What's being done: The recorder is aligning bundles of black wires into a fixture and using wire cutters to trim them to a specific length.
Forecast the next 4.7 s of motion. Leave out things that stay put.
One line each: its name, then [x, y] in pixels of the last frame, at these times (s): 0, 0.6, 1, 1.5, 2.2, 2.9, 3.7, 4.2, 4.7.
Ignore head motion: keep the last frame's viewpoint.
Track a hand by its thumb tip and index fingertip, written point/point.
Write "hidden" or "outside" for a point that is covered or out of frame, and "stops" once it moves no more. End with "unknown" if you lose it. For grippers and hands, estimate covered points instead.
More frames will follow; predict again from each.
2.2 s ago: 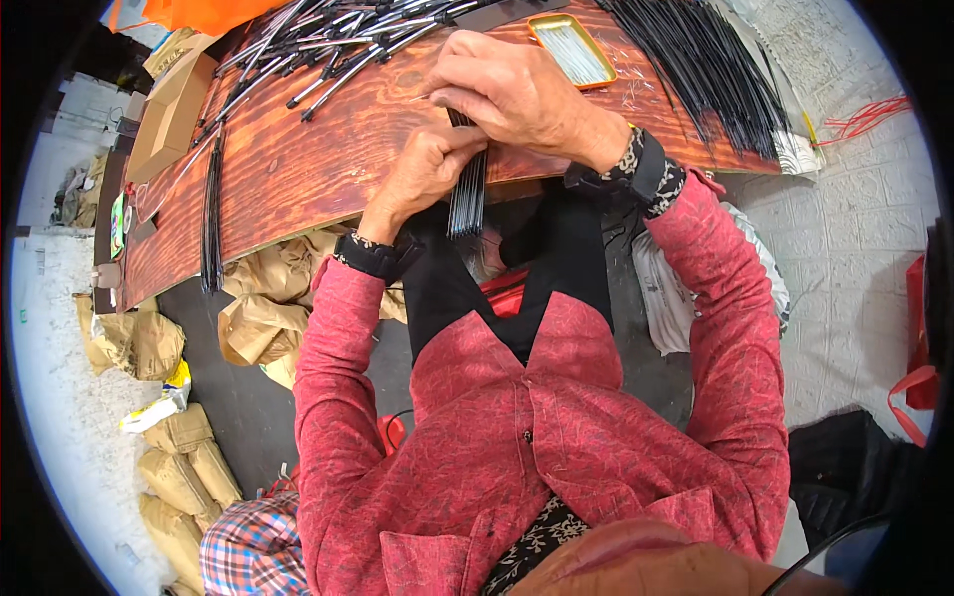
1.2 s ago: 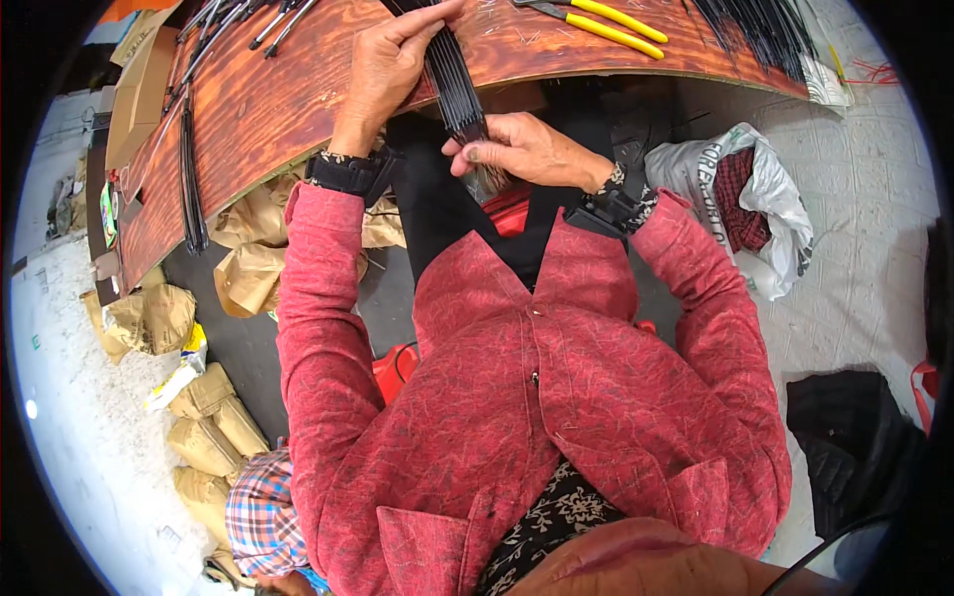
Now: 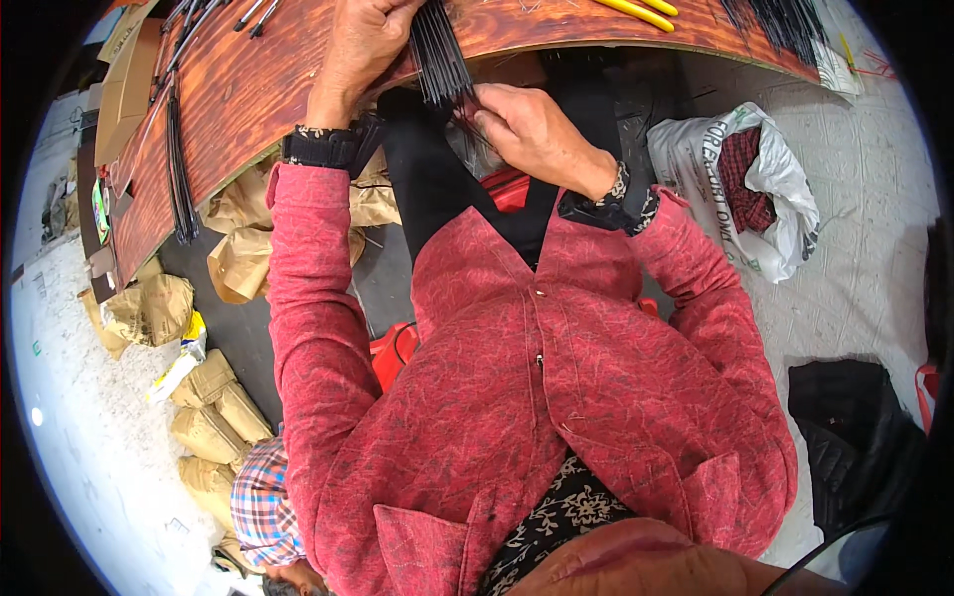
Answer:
bundle of black umbrella ribs: [438, 52] [441, 63] [445, 66] [438, 60] [438, 44] [434, 88] [444, 112] [466, 142] [472, 154]
left hand: outside outside outside outside [424, 25]/outside [448, 87]/[467, 33] [458, 99]/[475, 63] [489, 155]/[504, 138] [495, 177]/[508, 160]
right hand: [473, 120]/[482, 111] [482, 109]/[494, 98] [487, 112]/[497, 99] [484, 125]/[471, 110] [458, 119]/[442, 130] [454, 177]/[434, 170] [474, 184]/[454, 162] outside outside

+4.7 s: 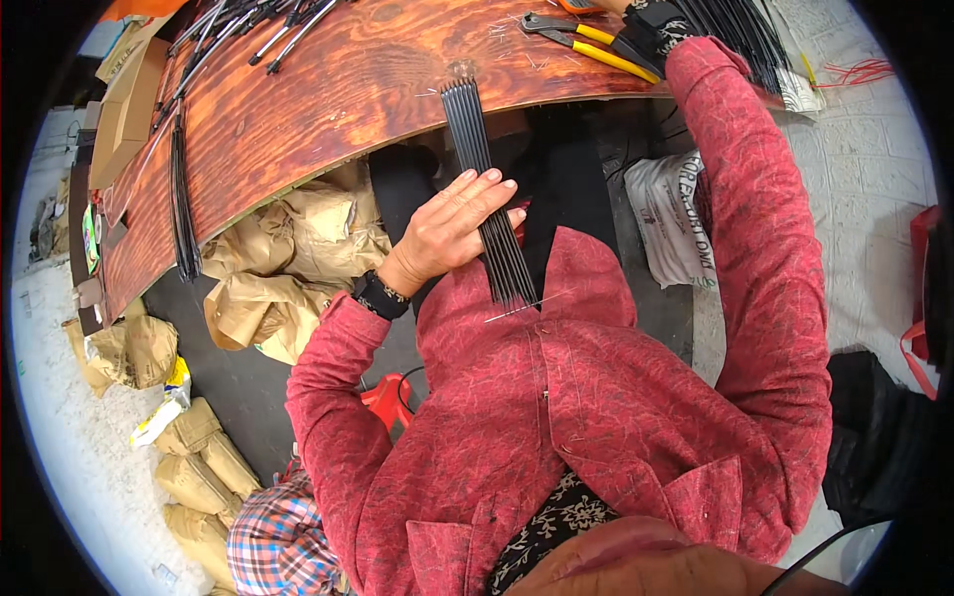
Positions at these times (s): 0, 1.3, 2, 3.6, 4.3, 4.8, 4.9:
thin silver wire: hidden hidden [480, 72] [456, 84] stops
right hand: outside outside [511, 69]/[500, 59] [492, 76]/[486, 66] [495, 73]/[482, 64] stops

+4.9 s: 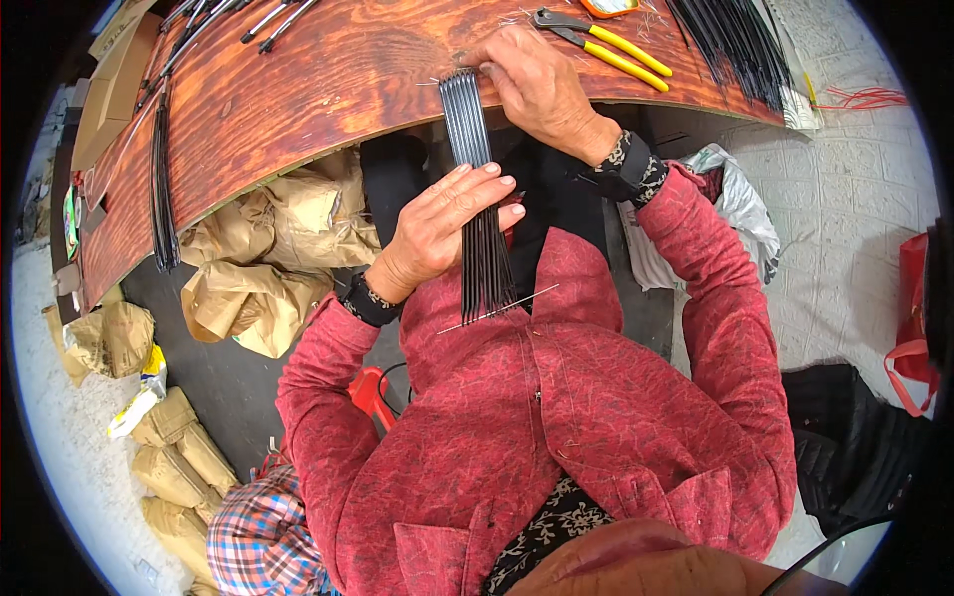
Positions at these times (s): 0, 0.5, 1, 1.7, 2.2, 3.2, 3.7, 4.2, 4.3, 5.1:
bundle of black umbrella ribs: [477, 197] [479, 196] [480, 196] [476, 194] [472, 193] [474, 188] [453, 77] [477, 61] [472, 60] [457, 34]
left hand: [503, 227]/[518, 207] [507, 224]/[517, 204] [506, 227]/[518, 208] [501, 223]/[514, 207] [494, 227]/[512, 206] [498, 214]/[514, 193] [455, 77]/[484, 26] [446, 58]/[460, 28] [445, 61]/[456, 32] [427, 60]/[452, 35]
right hand: [495, 64]/[483, 57] [489, 72]/[481, 60] [492, 66]/[481, 59] [494, 68]/[477, 58] [494, 65]/[468, 57] [500, 53]/[453, 28] [526, 55]/[471, 3] [473, 77]/[435, 20] [469, 87]/[431, 33] [441, 71]/[423, 2]

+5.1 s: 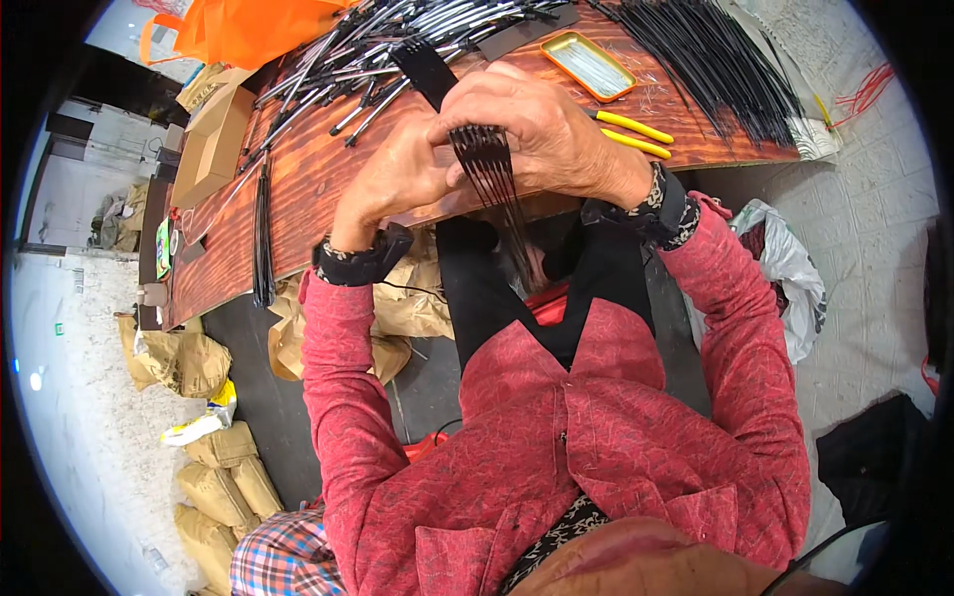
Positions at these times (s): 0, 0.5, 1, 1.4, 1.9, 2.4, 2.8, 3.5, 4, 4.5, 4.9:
bundle of black umbrella ribs: [477, 145] [465, 130] [457, 130] [491, 91] [495, 145] [529, 179] [550, 185] [567, 175] [571, 169] [575, 158] [547, 207]
silver umbrella shaft with black fittings: [402, 86] [402, 86] [402, 86] [402, 86] [402, 86] [402, 86] [402, 86] [374, 95] [347, 128] [309, 175] [436, 235]
left hand: [464, 163]/[480, 142] [488, 153]/[499, 129] [483, 146]/[484, 120] [484, 123]/[478, 73] [509, 129]/[447, 60] [554, 175]/[519, 155] [506, 186]/[502, 148] [332, 133]/[342, 134] [249, 154]/[270, 167] [300, 191]/[318, 189] [541, 322]/[537, 302]
right hand: [464, 175]/[443, 130] [489, 101]/[468, 67] [445, 79]/[425, 94] [464, 42]/[446, 55] [457, 69]/[434, 94] [503, 142]/[486, 166] [534, 147]/[516, 174] [547, 141]/[532, 164] [556, 135]/[539, 159] [560, 131]/[546, 153] [519, 166]/[513, 186]

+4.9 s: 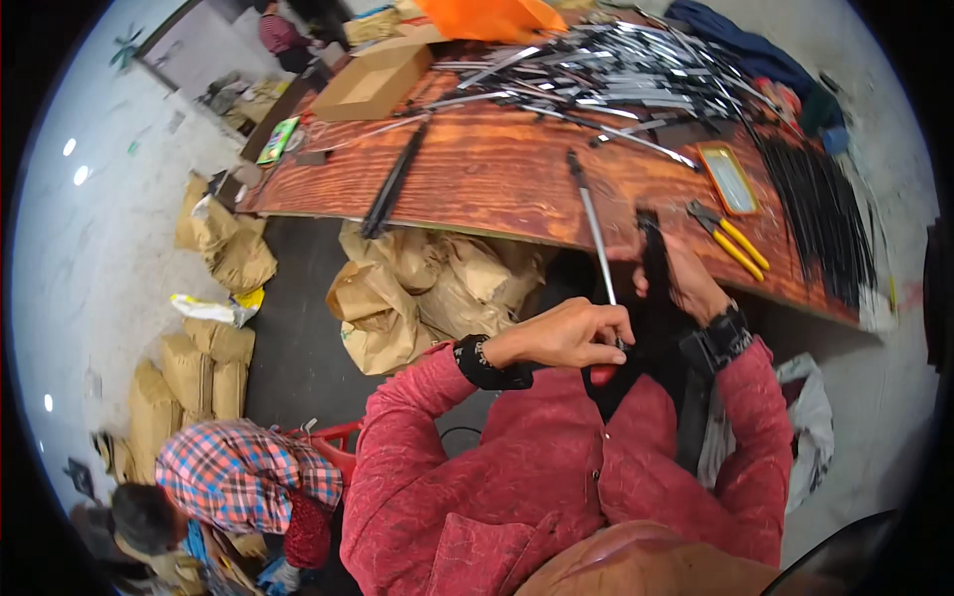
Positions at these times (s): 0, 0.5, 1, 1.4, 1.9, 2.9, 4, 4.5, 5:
bundle of black umbrella ribs: [656, 276] [641, 287] [655, 273] [652, 278] [638, 268] [597, 283] [590, 280] stops
silver umbrella shaft with black fittings: [599, 246] [637, 254] [657, 279] [659, 306] [626, 280] [596, 274] [597, 264] stops
left hand: [617, 364]/[619, 347] [607, 365]/[611, 354] [601, 247]/[620, 232] [620, 330]/[643, 336] [585, 255]/[585, 189] [565, 235]/[563, 198] [552, 229]/[552, 194] stops
right hand: [650, 234]/[637, 247] [633, 252]/[620, 274] [643, 246]/[629, 266] [642, 236]/[625, 249] [632, 237]/[612, 271] [593, 253]/[574, 282] [585, 248]/[563, 276] stops

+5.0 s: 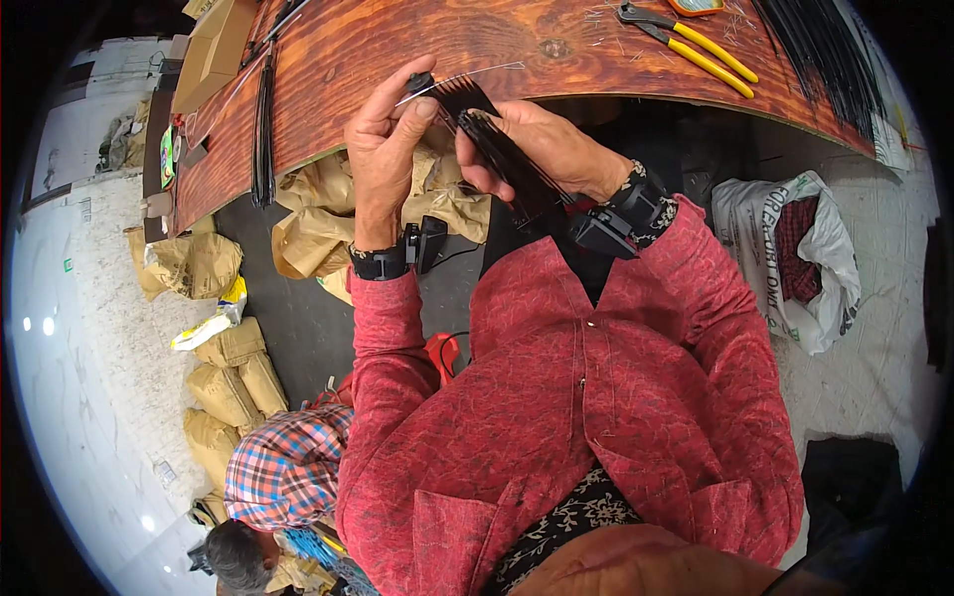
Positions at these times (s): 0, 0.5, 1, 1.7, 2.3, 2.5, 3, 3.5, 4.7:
bundle of black umbrella ribs: [499, 149] [504, 151] [486, 154] [458, 174] [456, 157] [461, 154] [483, 160] [495, 157] [501, 157]
silver umbrella shaft with black fittings: [467, 149] [473, 147] [455, 147] [421, 137] [422, 134] [424, 132] [446, 139] [471, 177] [468, 159]
thin silver wire: [459, 77] [460, 74] [451, 82] [435, 100] [434, 88] [438, 90] [438, 99] [460, 79] [459, 93]
left hand: [433, 101]/[422, 59] [442, 103]/[432, 59] [435, 110]/[424, 71] [413, 112]/[410, 79] [412, 114]/[412, 81] [411, 114]/[412, 85] [423, 111]/[427, 75] [439, 110]/[434, 72] [446, 117]/[442, 79]
right hand: [474, 112]/[463, 157] [479, 110]/[467, 153] [462, 117]/[445, 143] [438, 137]/[443, 129] [444, 136]/[459, 131] [448, 132]/[459, 129] [467, 123]/[465, 127] [473, 109]/[476, 113] [477, 122]/[476, 121]

